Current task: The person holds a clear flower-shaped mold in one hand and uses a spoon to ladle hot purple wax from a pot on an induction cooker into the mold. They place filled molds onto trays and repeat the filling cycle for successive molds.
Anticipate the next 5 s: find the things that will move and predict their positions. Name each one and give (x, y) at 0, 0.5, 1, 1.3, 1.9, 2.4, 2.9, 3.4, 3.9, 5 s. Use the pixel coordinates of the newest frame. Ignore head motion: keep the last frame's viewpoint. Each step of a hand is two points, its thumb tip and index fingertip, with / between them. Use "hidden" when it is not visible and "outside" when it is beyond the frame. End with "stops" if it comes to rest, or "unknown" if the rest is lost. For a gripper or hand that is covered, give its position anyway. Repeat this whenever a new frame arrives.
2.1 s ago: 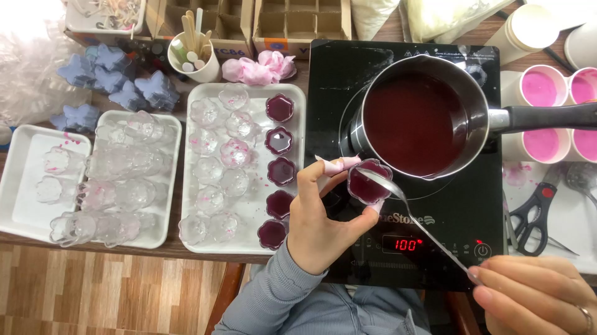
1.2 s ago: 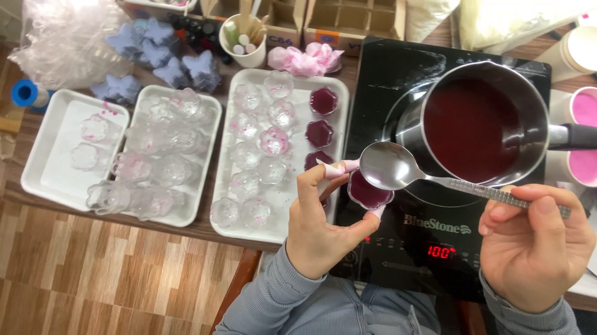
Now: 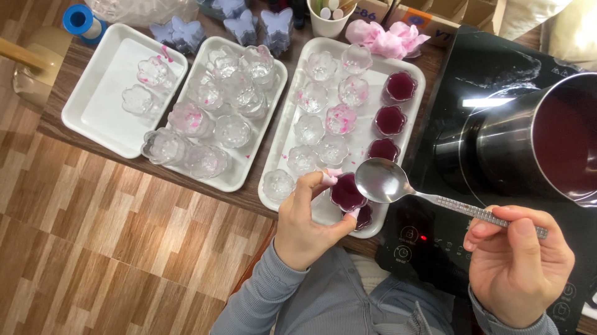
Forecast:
left hand: (354, 212)/(329, 178) (351, 208)/(327, 180) (347, 204)/(327, 176) (345, 203)/(330, 170) (345, 199)/(335, 169) (342, 200)/(335, 168) (342, 200)/(336, 172) (341, 204)/(337, 173) stops
right hand: (524, 219)/(500, 220) (522, 219)/(499, 220) (505, 214)/(485, 217) (507, 215)/(485, 216) (510, 217)/(490, 218) (519, 219)/(497, 220) (518, 220)/(496, 220) (519, 219)/(497, 220) (525, 220)/(501, 221) (508, 217)/(487, 216)

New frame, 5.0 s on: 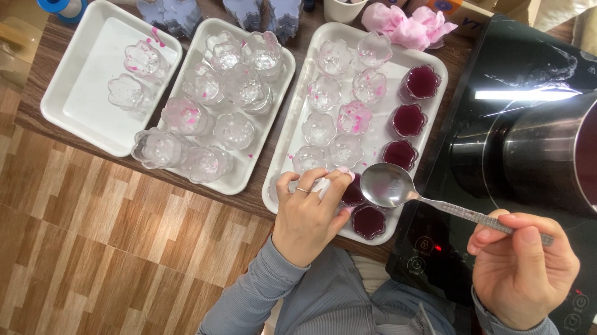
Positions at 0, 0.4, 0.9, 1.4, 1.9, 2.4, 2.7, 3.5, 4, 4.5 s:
metal spoon: (441, 206) (433, 206) (411, 201) (385, 194) (371, 192) (359, 202) (363, 201) (365, 235) (534, 285) outside
clear flower-shaped mold: (329, 209) (329, 209) (329, 209) (329, 209) (329, 209) (329, 209) (316, 219) (290, 216) (455, 274) outside
left hand: (346, 208)/(348, 175) (349, 212)/(343, 177) (347, 213)/(333, 187) (331, 229)/(325, 188) (321, 223)/(326, 186) (322, 216)/(326, 179) (328, 231)/(317, 187) (315, 220)/(268, 170) (451, 273)/(399, 195) outside
right hand: (531, 227)/(507, 225) (522, 228)/(500, 221) (502, 229)/(477, 221) (455, 231)/(439, 223) (427, 238)/(414, 226) (414, 268)/(399, 243) (419, 271)/(402, 245) (444, 315)/(416, 282) outside outside

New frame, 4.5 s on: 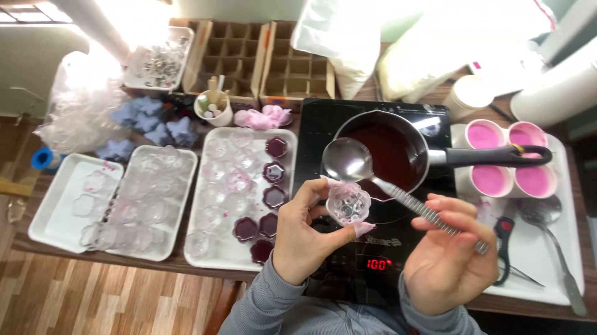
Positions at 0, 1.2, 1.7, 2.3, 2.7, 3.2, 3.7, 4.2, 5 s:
metal spoon: (396, 193) (404, 163) (422, 155) (437, 158) (424, 168) (442, 153) (413, 161) (415, 160) (433, 148)
clear flower-shaped mold: (348, 204) (335, 182) (341, 170) (359, 152) (361, 152) (344, 159) (330, 169) (330, 172) (356, 149)
left hand: (366, 226)/(341, 186) (340, 193)/(324, 160) (343, 182)/(328, 149) (364, 163)/(346, 127) (364, 162)/(346, 126) (344, 172)/(326, 138) (331, 181)/(316, 146) (330, 184)/(316, 149) (360, 161)/(343, 126)
right hand: (474, 240)/(446, 217) (454, 177)/(439, 174) (483, 172)/(466, 175) (509, 171)/(485, 179) (497, 197)/(483, 185) (512, 174)/(492, 177) (464, 170)/(451, 174) (472, 168)/(458, 170) (506, 162)/(488, 164)

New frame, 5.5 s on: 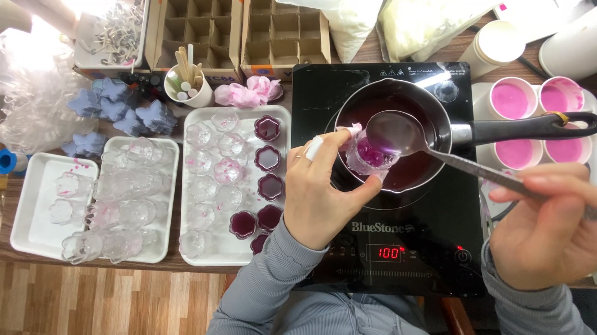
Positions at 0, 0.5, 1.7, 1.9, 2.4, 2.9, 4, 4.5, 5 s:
metal spoon: (457, 162) (470, 151) (438, 156) (429, 156) (429, 155) (446, 144) (441, 187) (446, 147) (427, 158)
clear flower-shaped mold: (371, 154) (360, 158) (329, 179) (330, 179) (336, 176) (356, 171) (361, 169) (343, 173) (339, 176)
left hand: (375, 176)/(352, 131) (365, 182)/(343, 139) (336, 199)/(313, 163) (334, 199)/(315, 159) (339, 197)/(320, 158) (361, 193)/(334, 151) (364, 191)/(340, 148) (347, 197)/(325, 153) (345, 197)/(320, 155)
right hand: (575, 201)/(538, 187) (582, 192)/(540, 183) (505, 169)/(477, 168) (499, 160)/(474, 162) (502, 157)/(479, 163) (536, 163)/(503, 167) (557, 241)/(527, 220) (519, 162)/(493, 167) (495, 158)/(473, 162)

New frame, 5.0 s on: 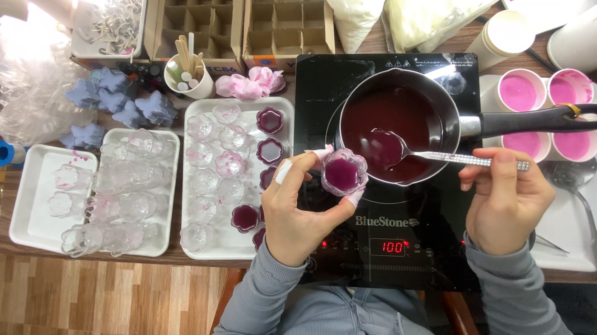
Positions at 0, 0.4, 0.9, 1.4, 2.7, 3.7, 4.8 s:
metal spoon: (434, 155) (454, 148) (486, 142) (466, 157) (480, 138) (442, 147) (462, 166)
clear flower-shaped mold: (344, 173) (351, 170) (372, 162) (381, 159) (369, 164) (352, 169) (382, 167)
left hand: (350, 194)/(326, 152) (355, 194)/(331, 151) (375, 185)/(352, 141) (383, 182)/(363, 136) (372, 190)/(345, 134) (361, 192)/(318, 148) (387, 189)/(344, 142)
right hand: (504, 156)/(481, 159) (533, 150)/(511, 161) (583, 161)/(549, 168) (584, 170)/(540, 177) (570, 155)/(540, 162) (519, 149)/(495, 158) (584, 185)/(540, 189)

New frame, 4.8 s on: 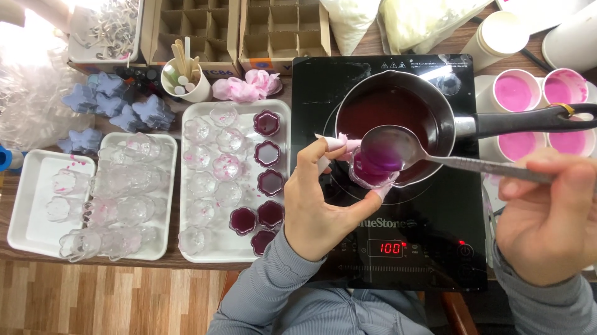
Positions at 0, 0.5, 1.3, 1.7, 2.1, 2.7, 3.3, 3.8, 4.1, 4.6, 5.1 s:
metal spoon: (457, 163) (443, 193) (435, 153) (426, 154) (458, 141) (478, 136) (462, 153) (455, 179) (484, 141) (460, 141) (447, 143)
clear flower-shaped mold: (375, 165) (371, 168) (361, 171) (359, 169) (363, 167) (376, 158) (379, 154) (376, 157) (373, 156) (373, 157) (367, 158)
left hand: (381, 186)/(337, 140) (376, 188)/(335, 142) (370, 193)/(324, 147) (366, 194)/(319, 146) (368, 193)/(327, 145) (380, 184)/(346, 138) (380, 175)/(345, 128) (379, 177)/(344, 132) (377, 178)/(345, 138) (379, 180)/(341, 141) (371, 181)/(339, 145)
right hand: (577, 180)/(534, 184) (563, 262)/(533, 227) (503, 154)/(480, 160) (494, 146)/(472, 153) (539, 139)/(514, 152) (581, 144)/(550, 153) (581, 172)/(540, 175) (538, 215)/(544, 205) (586, 164)/(551, 168) (538, 146)/(512, 156) (520, 136)/(495, 146)

